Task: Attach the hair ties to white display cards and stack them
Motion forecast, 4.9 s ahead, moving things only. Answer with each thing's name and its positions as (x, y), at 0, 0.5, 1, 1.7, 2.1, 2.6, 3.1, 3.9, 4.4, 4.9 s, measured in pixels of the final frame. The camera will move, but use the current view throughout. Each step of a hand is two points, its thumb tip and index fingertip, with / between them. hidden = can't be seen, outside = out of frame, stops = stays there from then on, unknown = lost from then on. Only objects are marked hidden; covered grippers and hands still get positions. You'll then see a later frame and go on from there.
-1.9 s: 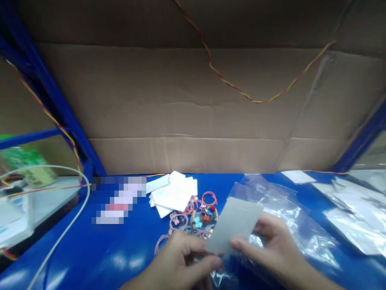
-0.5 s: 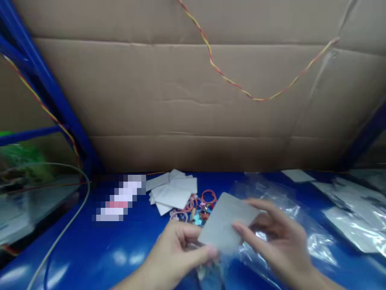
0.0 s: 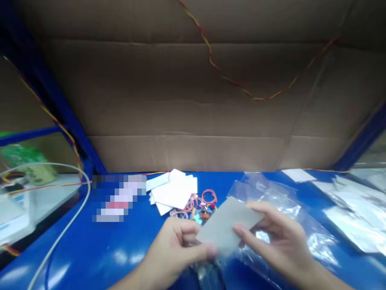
white display card: (230, 226) (221, 231) (209, 248) (199, 255) (197, 260) (210, 266) (231, 281) (209, 272) (185, 250) (186, 250)
small clear plastic bag: (210, 271) (209, 272) (205, 266) (198, 257) (197, 260) (210, 262) (231, 277) (214, 268) (186, 245) (187, 245)
left hand: (224, 254)/(218, 252) (224, 254)/(223, 254) (220, 247)/(221, 240) (205, 214)/(211, 217) (203, 214)/(212, 219) (202, 219)/(216, 221) (222, 268)/(226, 227) (219, 246)/(228, 241) (196, 204)/(192, 204) (198, 206)/(194, 206)
right hand: (236, 228)/(238, 213) (228, 229)/(226, 207) (223, 252)/(215, 222) (222, 257)/(211, 226) (218, 264)/(207, 234) (220, 253)/(215, 246) (225, 271)/(225, 273) (225, 241)/(219, 239) (222, 245)/(215, 239) (221, 239)/(216, 246)

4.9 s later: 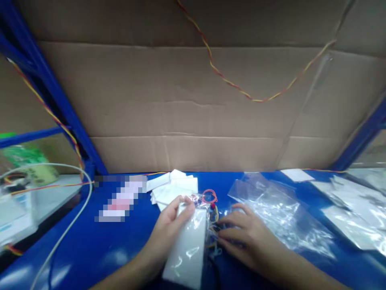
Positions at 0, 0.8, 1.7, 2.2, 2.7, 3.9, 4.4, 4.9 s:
white display card: (188, 247) (206, 262) (210, 267) (208, 266) (209, 268) (214, 275) (215, 277) (208, 270)
small clear plastic bag: (189, 243) (206, 258) (211, 262) (210, 261) (210, 263) (215, 271) (215, 274) (209, 266)
gray-blue hair tie with black charm: (222, 223) (225, 216) (225, 240) (227, 232) (228, 229) (225, 238) (224, 242) (222, 240)
left hand: (199, 205)/(195, 206) (215, 229)/(212, 229) (220, 246)/(211, 243) (218, 242)/(212, 241) (222, 252)/(221, 234) (222, 255)/(217, 261) (228, 265)/(220, 263) (220, 247)/(208, 245)
right hand: (222, 238)/(217, 244) (228, 209)/(226, 217) (225, 243)/(220, 246) (231, 230)/(224, 225) (226, 223)/(228, 228) (225, 255)/(225, 246) (225, 267)/(226, 262) (234, 274)/(221, 256)

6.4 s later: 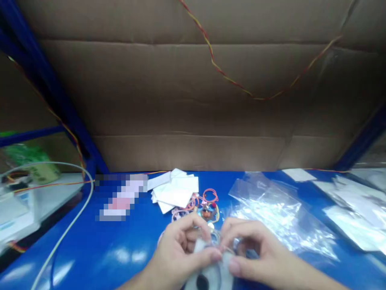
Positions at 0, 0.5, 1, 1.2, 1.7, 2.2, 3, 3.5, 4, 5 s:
white display card: (209, 271) (210, 270) (210, 271) (209, 264) (216, 260) (218, 258) (219, 254) (219, 258) (217, 251) (223, 198)
small clear plastic bag: (210, 268) (211, 267) (211, 267) (210, 260) (216, 254) (218, 255) (219, 253) (219, 256) (217, 251) (223, 198)
gray-blue hair tie with black charm: (209, 277) (208, 277) (210, 279) (211, 270) (219, 265) (221, 259) (219, 255) (220, 260) (219, 252) (223, 196)
left hand: (226, 258)/(208, 247) (221, 250)/(205, 242) (222, 251)/(204, 241) (212, 228)/(205, 230) (210, 226)/(199, 225) (212, 228)/(212, 226) (211, 226)/(210, 233) (216, 231)/(219, 234) (212, 224)/(215, 232) (199, 222)/(201, 217)
right hand: (225, 271)/(218, 258) (225, 275)/(216, 254) (224, 279)/(216, 273) (224, 243)/(217, 235) (227, 231)/(218, 219) (226, 226)/(218, 224) (227, 225)/(222, 231) (226, 227)/(219, 226) (226, 231)/(216, 232) (233, 216)/(225, 203)

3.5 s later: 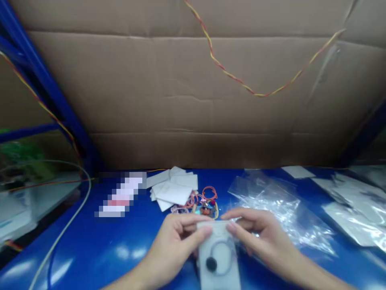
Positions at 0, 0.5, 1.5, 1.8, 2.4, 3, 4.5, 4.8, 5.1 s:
white display card: (218, 256) (216, 249) (222, 195) (226, 195) (224, 185) (225, 181) stops
small clear plastic bag: (218, 255) (216, 249) (222, 195) (226, 195) (224, 185) (225, 181) stops
gray-blue hair tie with black charm: (219, 259) (218, 250) (222, 194) (226, 195) (225, 185) (225, 180) stops
small clear plastic bag: hidden hidden (243, 237) (243, 237) (243, 237) (243, 237) (227, 237) (209, 226) (211, 221)
left hand: (216, 228)/(218, 231) (211, 222)/(214, 230) (198, 219)/(200, 215) (198, 220)/(200, 216) (198, 220)/(200, 216) (198, 220)/(200, 215) (221, 253)/(224, 249) (202, 214)/(203, 223) (207, 215)/(203, 213)
right hand: (225, 225)/(218, 223) (225, 228)/(216, 230) (232, 214)/(225, 201) (233, 205)/(226, 201) (232, 202)/(227, 195) (229, 212)/(225, 200) (236, 233)/(229, 234) (233, 236)/(221, 217) (230, 227)/(226, 216)

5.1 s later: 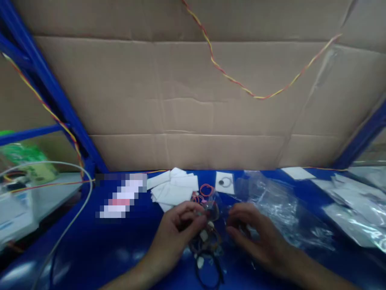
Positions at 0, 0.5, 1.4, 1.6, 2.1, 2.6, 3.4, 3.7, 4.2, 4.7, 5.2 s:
small clear plastic bag: (211, 222) (199, 206) (198, 213) (197, 213) (194, 213) (192, 213) (184, 212) (185, 213) (182, 210) (182, 204) (181, 199)
left hand: (208, 216)/(204, 214) (195, 200)/(184, 183) (194, 199)/(191, 197) (194, 199)/(191, 197) (193, 199)/(190, 196) (192, 197)/(190, 195) (177, 192)/(180, 186) (180, 196)/(183, 192) (181, 199)/(183, 192) (176, 191)/(175, 192) (173, 182)/(166, 185)
right hand: (231, 228)/(227, 217) (228, 219)/(223, 216) (219, 244)/(206, 213) (218, 244)/(205, 214) (214, 258)/(201, 219) (215, 252)/(204, 217) (215, 254)/(204, 220) (216, 255)/(204, 224) (216, 254)/(204, 224) (218, 253)/(206, 224) (220, 246)/(206, 214)

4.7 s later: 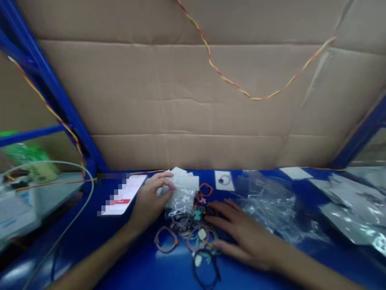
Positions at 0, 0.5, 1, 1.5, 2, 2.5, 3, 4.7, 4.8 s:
small clear plastic bag: (180, 203) (180, 197) (201, 222) (201, 216) (189, 228) (195, 219) (192, 225) (203, 228) (205, 234)
white display card: (183, 190) (184, 190) (206, 220) (214, 208) (226, 200) (222, 187) (224, 191) (226, 198) (225, 198)
left hand: (175, 189)/(174, 191) (172, 181)/(165, 183) (191, 205)/(183, 208) (190, 198)/(181, 201) (190, 200)/(189, 196) (191, 193)/(191, 202) (193, 198)/(190, 194) (203, 223)/(206, 227) (207, 228)/(210, 232)
right hand: (215, 250)/(204, 222) (217, 243)/(204, 211) (227, 235)/(212, 205) (230, 203)/(218, 208) (239, 188)/(237, 178) (247, 193)/(232, 189) (236, 204)/(231, 195) (235, 194)/(233, 190) (234, 196)/(233, 191)

